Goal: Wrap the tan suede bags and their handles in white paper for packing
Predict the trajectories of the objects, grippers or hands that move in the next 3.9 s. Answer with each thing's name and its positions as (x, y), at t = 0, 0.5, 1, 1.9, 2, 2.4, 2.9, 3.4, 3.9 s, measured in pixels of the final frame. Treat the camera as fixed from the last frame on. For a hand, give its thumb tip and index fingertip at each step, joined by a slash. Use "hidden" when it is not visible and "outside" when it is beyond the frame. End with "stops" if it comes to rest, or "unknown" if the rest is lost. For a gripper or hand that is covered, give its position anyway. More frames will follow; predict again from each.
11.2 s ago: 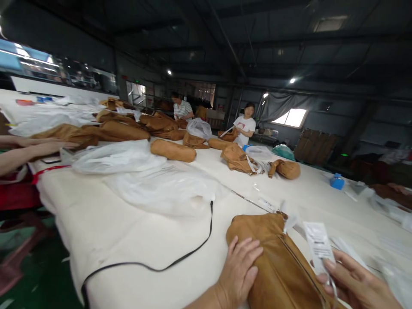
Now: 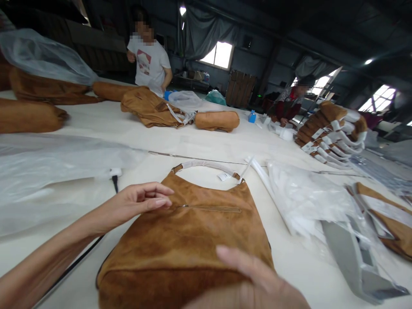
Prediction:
tan suede shoulder bag: (190, 240) (206, 203) (194, 196) (203, 235) (204, 234) (205, 233) (202, 217) (201, 224) (196, 228)
left hand: (165, 202)/(168, 196) (182, 189)/(187, 187) (196, 197)/(194, 195) (204, 189)/(202, 194) (204, 189)/(202, 194) (203, 190)/(202, 194) (202, 189)/(202, 193) (202, 187)/(203, 191) (164, 190)/(169, 190)

